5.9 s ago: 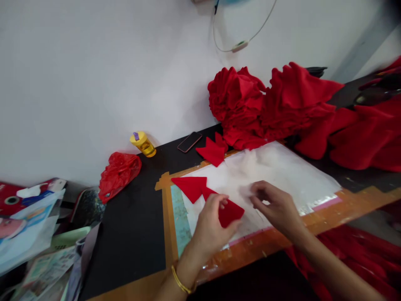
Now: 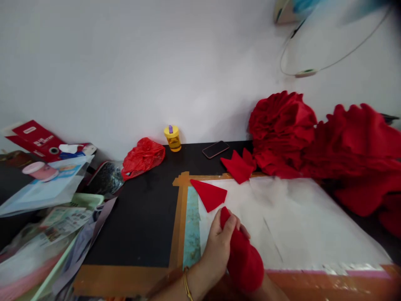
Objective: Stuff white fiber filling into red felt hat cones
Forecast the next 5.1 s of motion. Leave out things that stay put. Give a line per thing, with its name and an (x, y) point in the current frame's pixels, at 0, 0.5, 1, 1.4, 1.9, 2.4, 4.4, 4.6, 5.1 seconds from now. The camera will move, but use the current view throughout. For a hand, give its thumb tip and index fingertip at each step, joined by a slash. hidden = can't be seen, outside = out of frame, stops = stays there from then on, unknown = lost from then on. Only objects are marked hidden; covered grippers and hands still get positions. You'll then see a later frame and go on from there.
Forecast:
red felt hat cone: (242, 253) (258, 236) (263, 232) (266, 241) stops
large wad of white fiber filling: (273, 193) (273, 193) (279, 189) (270, 194) (254, 193) (258, 199) (251, 197) stops
left hand: (235, 216)/(235, 225) (228, 201)/(222, 196) (234, 201)/(230, 190) (261, 199)/(272, 193) (268, 194)/(263, 197) (265, 206)/(265, 194) (261, 197)/(258, 195) (259, 199)/(254, 195) (253, 197)/(250, 193)

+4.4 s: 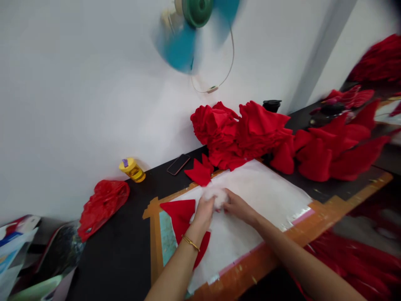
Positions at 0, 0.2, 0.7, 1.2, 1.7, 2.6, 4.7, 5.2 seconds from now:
large wad of white fiber filling: (216, 197) (218, 194) (218, 196) (217, 199) (218, 200) (215, 202) hidden (219, 205)
left hand: (218, 196)/(217, 194) (216, 199)/(214, 196) (213, 198)/(212, 195) (212, 201)/(212, 199) (215, 202)/(213, 198) (208, 203)/(208, 199) unknown
right hand: (220, 203)/(217, 195) (230, 199)/(225, 197) (232, 201)/(229, 200) (232, 204)/(230, 204) (230, 204)/(230, 206) (227, 204)/(224, 199) unknown

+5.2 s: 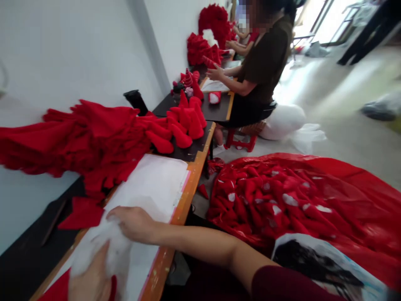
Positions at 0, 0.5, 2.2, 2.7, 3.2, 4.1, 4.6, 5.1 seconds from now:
red felt hat cone: (112, 288) (112, 288) (112, 288) (112, 288) outside (123, 270) (126, 273) (129, 275)
large wad of white fiber filling: (103, 249) (110, 244) hidden hidden (140, 265) hidden hidden hidden
right hand: (120, 226)/(104, 223) (111, 212)/(108, 212) unknown

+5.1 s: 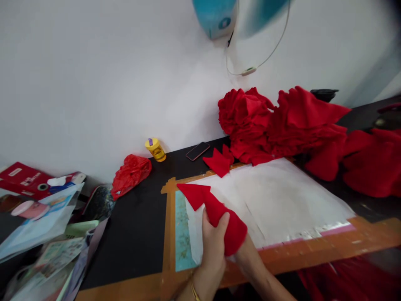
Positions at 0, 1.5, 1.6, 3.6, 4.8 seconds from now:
red felt hat cone: (226, 223) (225, 219) (227, 221) (242, 235) (231, 237)
left hand: (224, 210)/(212, 201) (222, 208)/(218, 201) (227, 212)/(219, 202) (229, 221)/(226, 208) (225, 213)/(226, 209)
right hand: (224, 224)/(220, 212) (228, 235)/(218, 224) (225, 236)/(215, 216) unknown

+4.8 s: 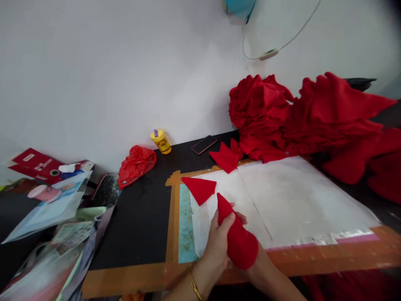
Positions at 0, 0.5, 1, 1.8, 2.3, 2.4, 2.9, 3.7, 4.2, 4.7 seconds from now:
red felt hat cone: (237, 236) (229, 225) (231, 227) (223, 218) (221, 214) (225, 215) (227, 215) (234, 218) (220, 208) (225, 204)
left hand: (231, 211)/(232, 206) (211, 198)/(217, 195) (216, 204)/(222, 201) (214, 198)/(219, 197) (209, 198)/(217, 196) (211, 197)/(220, 197) (229, 210)/(222, 199) (232, 212)/(225, 199) (216, 200)/(217, 194) unknown

